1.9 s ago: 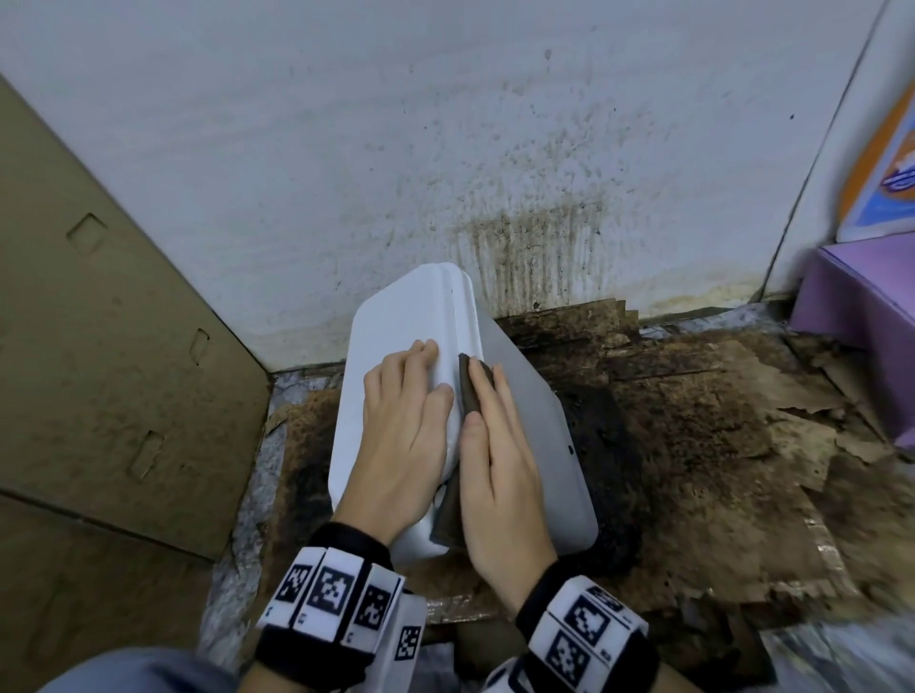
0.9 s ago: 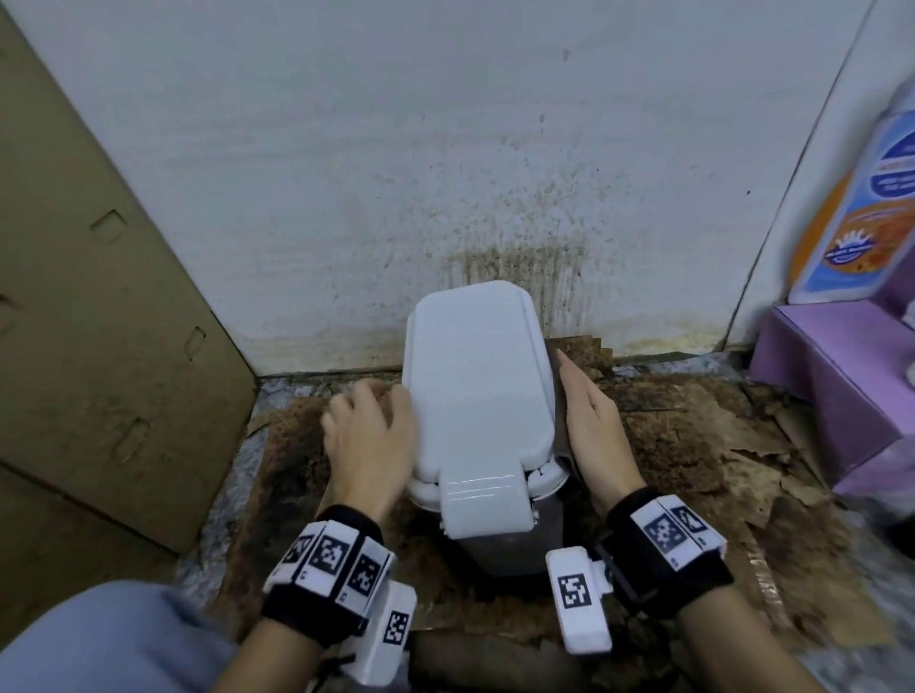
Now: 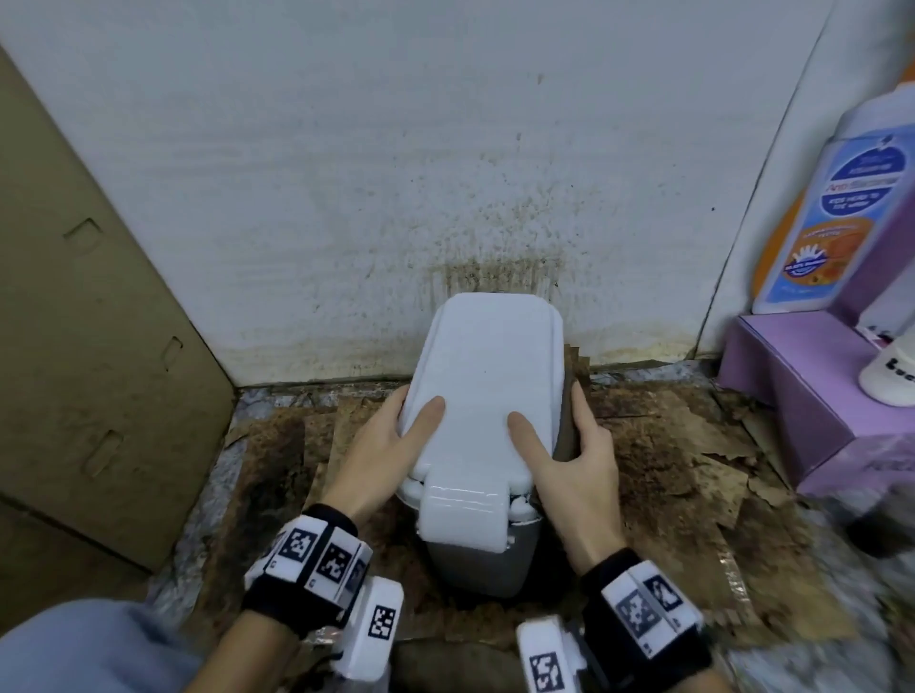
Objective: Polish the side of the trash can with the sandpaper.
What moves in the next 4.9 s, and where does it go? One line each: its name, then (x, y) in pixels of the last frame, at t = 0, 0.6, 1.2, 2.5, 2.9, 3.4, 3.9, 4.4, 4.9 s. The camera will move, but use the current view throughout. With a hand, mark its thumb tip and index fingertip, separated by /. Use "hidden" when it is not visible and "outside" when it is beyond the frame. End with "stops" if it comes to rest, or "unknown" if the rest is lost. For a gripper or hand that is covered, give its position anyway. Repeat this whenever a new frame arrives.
grey pedal trash can with white lid: (486, 436) (468, 429) (467, 423) (480, 438) (478, 434) (479, 426) (476, 413) (419, 404) (409, 404)
folded brown sandpaper sheet: (569, 407) (549, 385) (558, 324) (623, 401) (612, 379) (613, 381) (584, 374) (509, 391) (440, 364)
left hand: (441, 397)/(439, 385) (427, 385)/(417, 359) (427, 431)/(381, 437) (367, 365)/(349, 367) (388, 384)/(339, 397) (393, 366)/(352, 369) (514, 369)/(506, 336) (455, 342)/(446, 308) (406, 335)/(407, 303)
right hand: (513, 415)/(579, 378) (508, 370)/(571, 351) (527, 305)/(532, 290) (607, 377)/(632, 365) (581, 364)/(601, 348) (608, 379)/(614, 362) (595, 369)/(583, 350) (526, 348)/(500, 337) (443, 382)/(437, 359)

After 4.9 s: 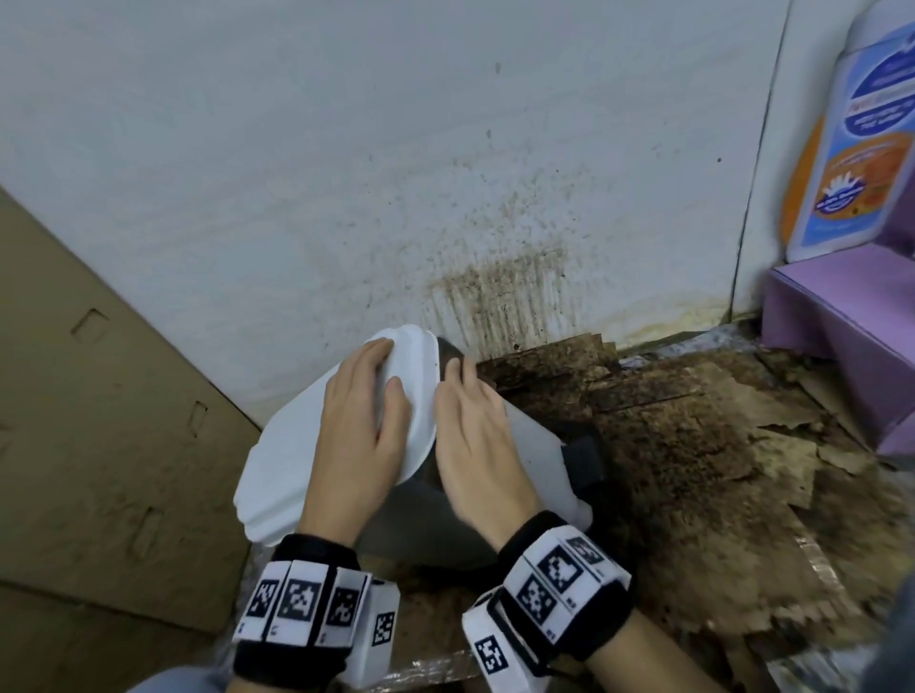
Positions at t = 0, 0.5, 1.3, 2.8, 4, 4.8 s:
grey pedal trash can with white lid: (412, 454) (401, 455) (400, 455) (404, 459) (394, 461) (392, 459)
folded brown sandpaper sheet: (440, 400) (424, 417) (494, 440) (503, 444) (518, 440) (518, 456)
left hand: (394, 382)/(392, 345) (370, 386)/(372, 348) (365, 379)/(369, 343) (382, 381)/(385, 349) (383, 383)/(386, 350) (370, 377)/(375, 346)
right hand: (446, 420)/(438, 394) (437, 411)/(426, 360) (507, 434)/(504, 395) (520, 435)/(508, 399) (527, 417)/(507, 397) (538, 460)/(529, 423)

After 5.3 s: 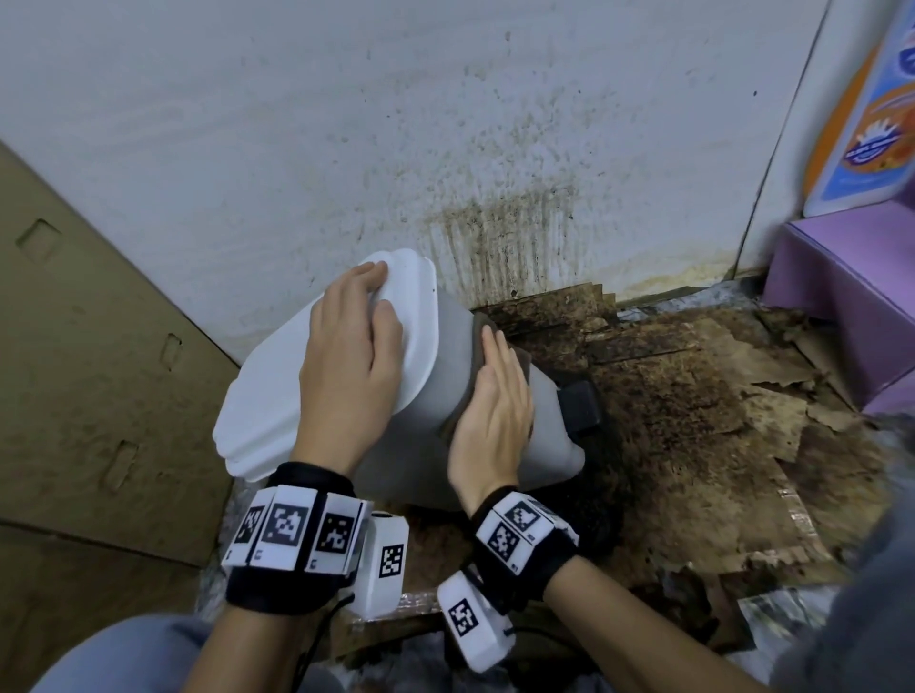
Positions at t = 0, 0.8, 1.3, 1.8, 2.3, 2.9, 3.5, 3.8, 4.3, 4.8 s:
grey pedal trash can with white lid: (400, 393) (386, 391) (381, 398) (384, 395) (386, 397) stops
folded brown sandpaper sheet: (475, 372) (504, 396) (411, 338) (502, 385) (504, 384) (437, 342) (520, 411) (519, 403) (438, 334) (435, 343)
left hand: (378, 304)/(382, 268) (337, 305)/(352, 271) (343, 314)/(353, 278) (351, 308)/(364, 271) (362, 308)/(371, 273) (362, 305)/(371, 274) (366, 307)/(374, 270) (372, 304)/(376, 267) (404, 308)/(399, 267) (404, 304)/(403, 264)
right hand: (498, 371)/(489, 326) (524, 401)/(518, 364) (425, 317)/(422, 278) (509, 350)/(508, 334) (507, 348)/(507, 332) (444, 323)/(450, 286) (522, 389)/(527, 356) (541, 370)/(527, 346) (448, 308)/(451, 265) (447, 333)/(454, 279)

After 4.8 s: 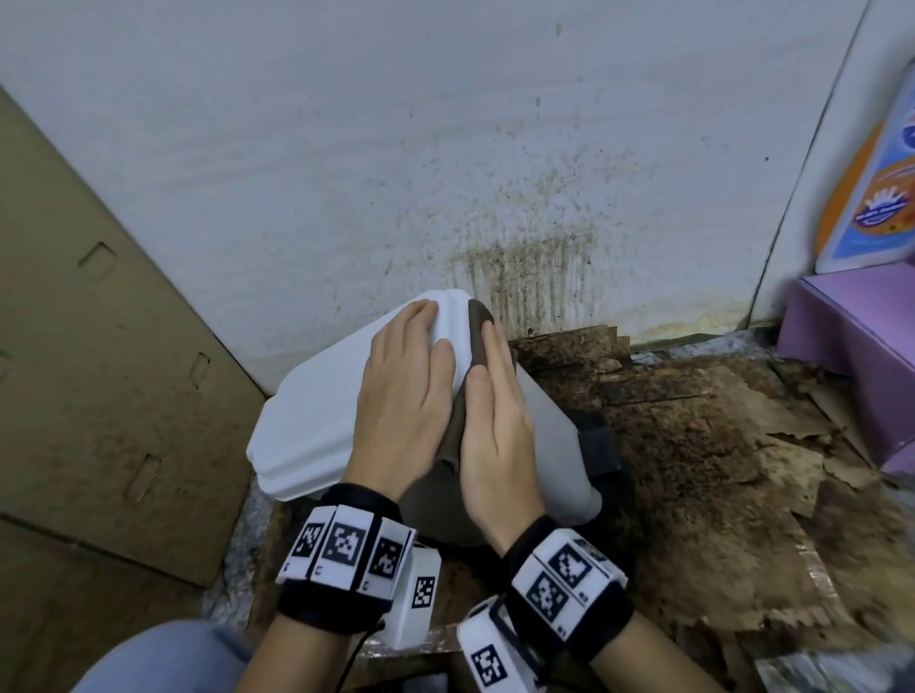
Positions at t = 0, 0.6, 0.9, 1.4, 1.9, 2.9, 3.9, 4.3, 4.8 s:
grey pedal trash can with white lid: (422, 426) (429, 427) (454, 422) (513, 430) (523, 433) (523, 429) (539, 439) (527, 428) (520, 438)
folded brown sandpaper sheet: (465, 379) (505, 366) (563, 377) (651, 369) (667, 381) (676, 399) (666, 424) (611, 495) (641, 389)
left hand: (439, 341)/(438, 304) (464, 331)/(471, 297) (405, 349)/(421, 294) (390, 387)/(350, 402) (444, 401)/(362, 387) (426, 356)/(372, 365) (495, 392)/(467, 388) (469, 372)/(467, 368) (458, 379)/(443, 370)
right hand: (477, 370)/(485, 320) (515, 345)/(524, 304) (575, 342)/(573, 306) (647, 347)/(645, 320) (627, 362)/(655, 338) (662, 381)/(683, 366) (627, 401)/(658, 372) (594, 455)/(647, 426) (677, 377)/(664, 346)

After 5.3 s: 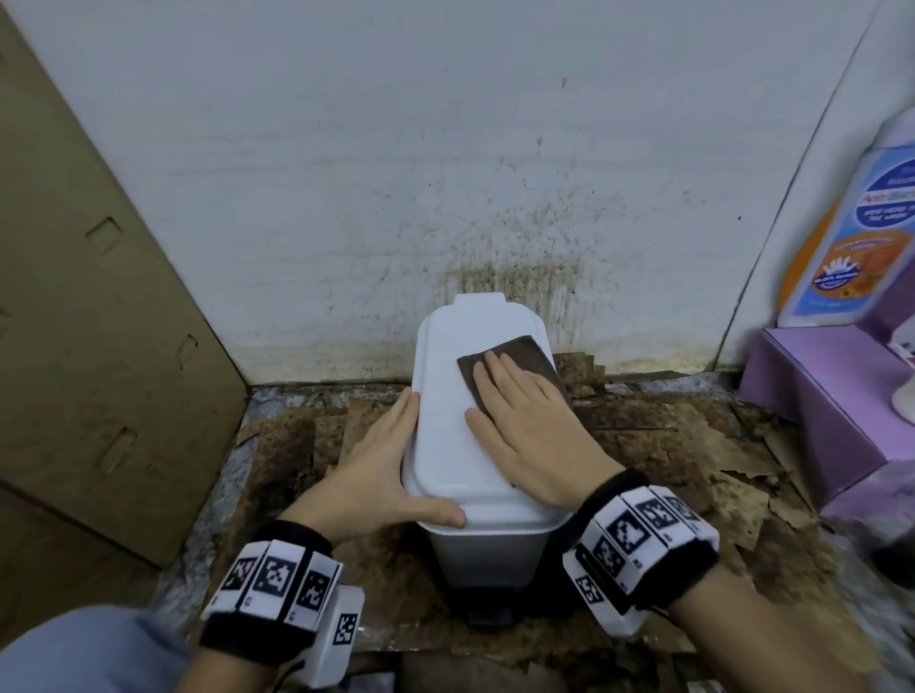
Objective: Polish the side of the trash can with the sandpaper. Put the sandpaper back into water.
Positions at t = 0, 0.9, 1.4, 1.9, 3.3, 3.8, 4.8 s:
grey pedal trash can with white lid: (483, 446) (482, 446) (485, 446) (489, 452) (500, 460) (500, 460) hidden
folded brown sandpaper sheet: (512, 379) (499, 372) (498, 397) (487, 377) (504, 406) (778, 359) outside
left hand: (467, 514)/(424, 382) (465, 503)/(416, 387) (464, 501)/(414, 385) (450, 472)/(421, 384) (442, 400)/(428, 430) (687, 317)/(652, 338) outside
right hand: (473, 412)/(479, 362) (471, 408)/(462, 359) (473, 433)/(454, 384) (474, 412)/(478, 364) (558, 404)/(559, 424) (872, 365)/(845, 374) outside

